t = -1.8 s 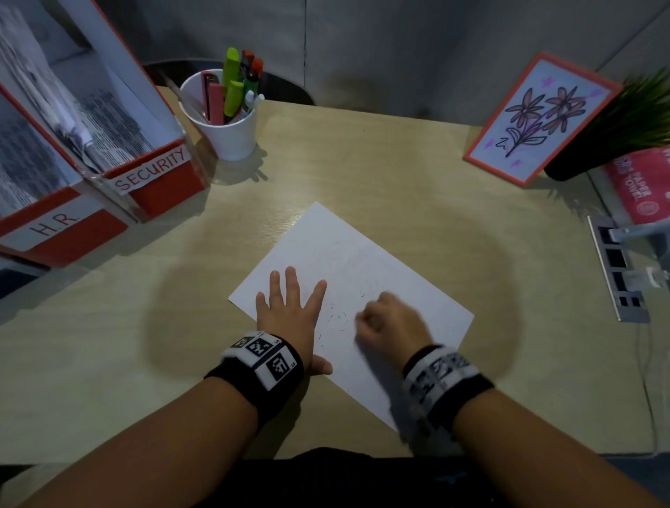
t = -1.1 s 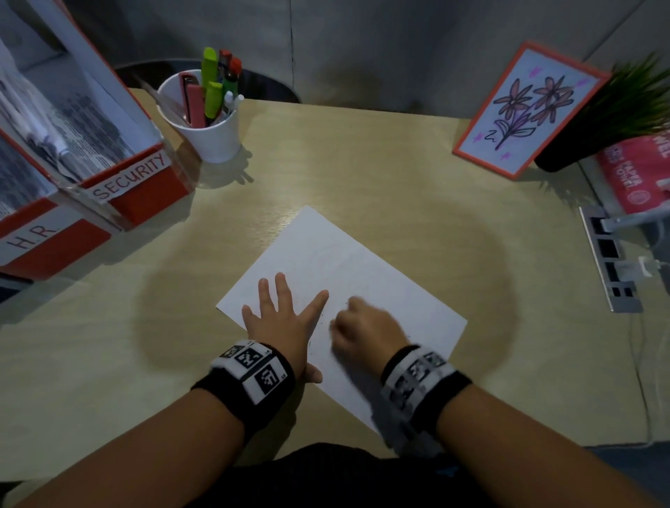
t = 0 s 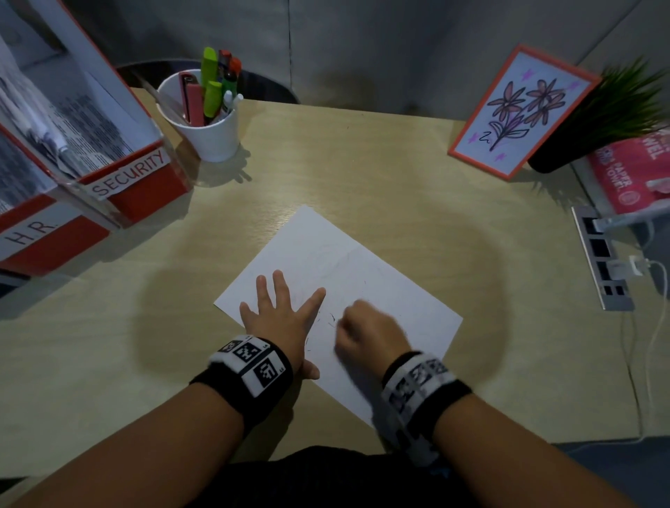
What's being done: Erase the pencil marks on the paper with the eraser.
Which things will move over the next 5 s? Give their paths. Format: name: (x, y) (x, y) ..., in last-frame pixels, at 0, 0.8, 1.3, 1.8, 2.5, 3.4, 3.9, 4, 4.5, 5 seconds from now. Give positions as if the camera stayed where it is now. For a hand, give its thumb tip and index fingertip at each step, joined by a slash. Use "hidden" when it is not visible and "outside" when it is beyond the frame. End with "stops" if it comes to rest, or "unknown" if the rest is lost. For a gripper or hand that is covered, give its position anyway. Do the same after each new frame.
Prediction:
white sheet of paper: (338, 314) (324, 316) (318, 314) (318, 314) (318, 314) (318, 314) (318, 314) (318, 314) (318, 314) (309, 313)
left hand: (317, 371)/(319, 284) (303, 332)/(320, 234) (342, 379)/(333, 286) (335, 375)/(333, 286) (334, 381)/(334, 286) (333, 380)/(333, 286) (333, 380)/(334, 286) (333, 381)/(333, 286) (334, 381)/(334, 286) (306, 374)/(331, 285)
right hand: (341, 322)/(351, 332) (392, 332)/(395, 332) (357, 312)/(367, 319) (340, 352)/(349, 355) (346, 334)/(357, 342) (342, 369)/(351, 373) (367, 318)/(377, 325) (340, 372)/(348, 378) (372, 316)/(382, 321) (381, 327)/(389, 332)

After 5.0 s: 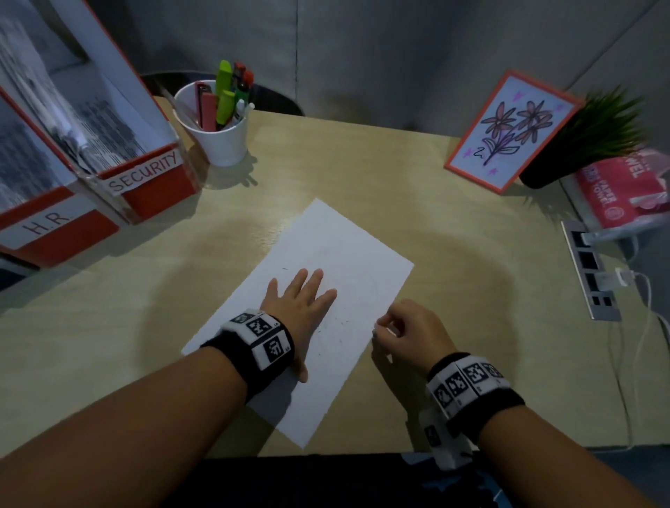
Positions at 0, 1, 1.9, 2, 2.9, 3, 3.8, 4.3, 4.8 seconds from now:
white sheet of paper: (308, 313) (312, 280) (312, 280) (312, 280) (312, 280) (312, 280) (312, 280) (312, 280) (311, 292)
small white eraser: (376, 329) hidden hidden hidden hidden hidden hidden hidden (393, 272)
left hand: (303, 372)/(331, 287) (311, 349)/(309, 280) (314, 352)/(310, 280) (313, 352)/(309, 281) (313, 353)/(310, 281) (311, 351)/(310, 280) (312, 354)/(309, 282) (312, 355)/(309, 282) (285, 355)/(306, 289)
right hand: (377, 327)/(385, 332) (311, 330)/(321, 329) (351, 305)/(361, 316) (307, 345)/(317, 353) (361, 291)/(369, 301) (313, 327)/(321, 335) (326, 321)/(334, 333) (365, 271)/(372, 279) (377, 267)/(387, 281)

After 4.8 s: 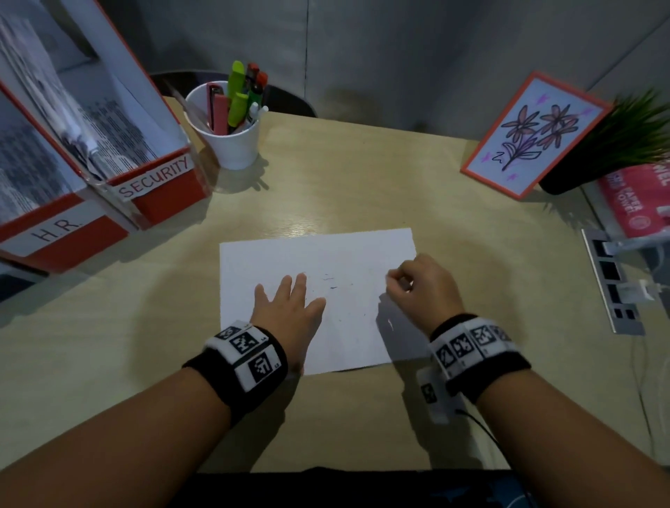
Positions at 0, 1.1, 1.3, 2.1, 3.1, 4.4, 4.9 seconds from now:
left hand: (297, 366)/(318, 298) (321, 380)/(295, 288) stops
right hand: (392, 278)/(403, 293) (314, 366)/(324, 365) (321, 305)/(330, 311) (319, 339)/(329, 347) (321, 341)/(333, 346) (310, 353)/(319, 356) (357, 289)/(363, 300)

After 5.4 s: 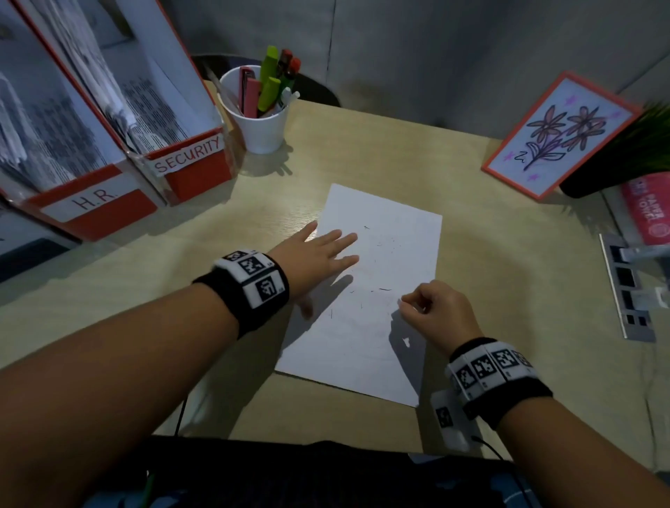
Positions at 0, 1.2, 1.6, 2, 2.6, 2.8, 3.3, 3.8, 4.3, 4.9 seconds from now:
white sheet of paper: (368, 290) (353, 293) stops
small white eraser: (401, 302) hidden hidden hidden hidden hidden hidden hidden (340, 279) (340, 312)
left hand: (313, 300)/(354, 253) (305, 366)/(299, 269) stops
right hand: (404, 305)/(413, 313) (315, 322)/(325, 326) (327, 269)/(336, 278) (319, 275)/(324, 281) (327, 277)/(335, 282) (325, 330)/(333, 338) (333, 311)/(342, 317) (316, 333)/(326, 338) (329, 271)/(337, 280) (322, 307)/(330, 315)

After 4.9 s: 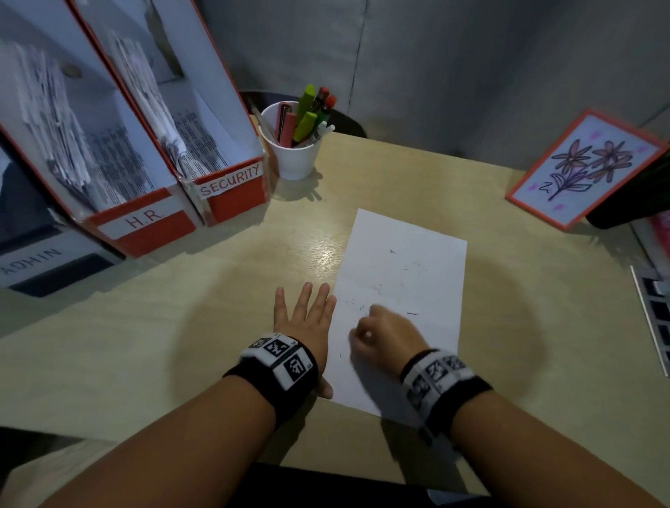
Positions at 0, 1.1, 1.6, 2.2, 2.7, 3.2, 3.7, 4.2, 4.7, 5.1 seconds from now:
small white eraser: (367, 335) hidden hidden hidden hidden hidden (382, 293) hidden hidden hidden
left hand: (329, 390)/(327, 291) (344, 379)/(311, 299) (345, 385)/(309, 296) stops
right hand: (350, 329)/(357, 338) (332, 313)/(342, 321) (340, 315)/(351, 325) (335, 335)/(343, 342) (369, 285)/(374, 296) (336, 349)/(342, 351) (371, 285)/(379, 296) (334, 336)/(344, 344) (343, 342)/(351, 347) (347, 339)/(356, 346)

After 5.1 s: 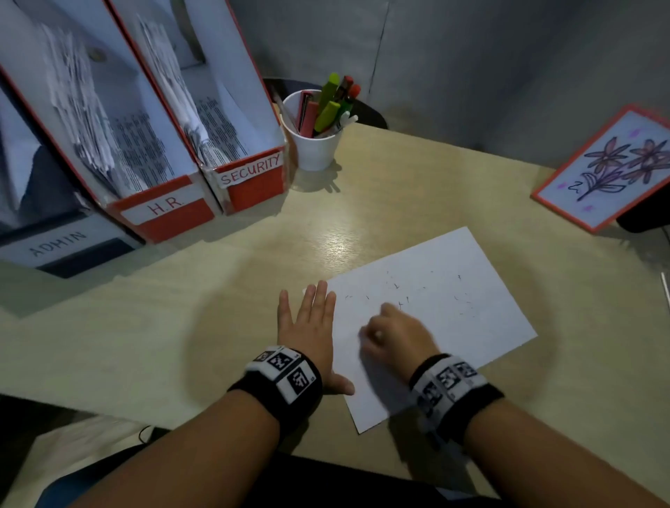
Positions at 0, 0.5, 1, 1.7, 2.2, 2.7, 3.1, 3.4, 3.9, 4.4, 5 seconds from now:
small white eraser: hidden hidden hidden hidden (450, 305) (461, 332) hidden hidden hidden (384, 265) hidden
left hand: (355, 381)/(328, 288) (356, 382)/(328, 289) (355, 377)/(327, 288) (357, 379)/(326, 289) (338, 368)/(338, 271) (336, 320)/(321, 261) (359, 346)/(313, 285) (364, 349)/(314, 284) stops
right hand: (361, 334)/(370, 341) (414, 295)/(419, 304) (348, 326)/(354, 333) (379, 312)/(386, 320) (453, 308)/(455, 312) (462, 332)/(464, 337) (348, 340)/(351, 337) (356, 278)/(360, 285) (345, 317)/(353, 322) (379, 256)/(383, 267) (374, 283)/(379, 292)

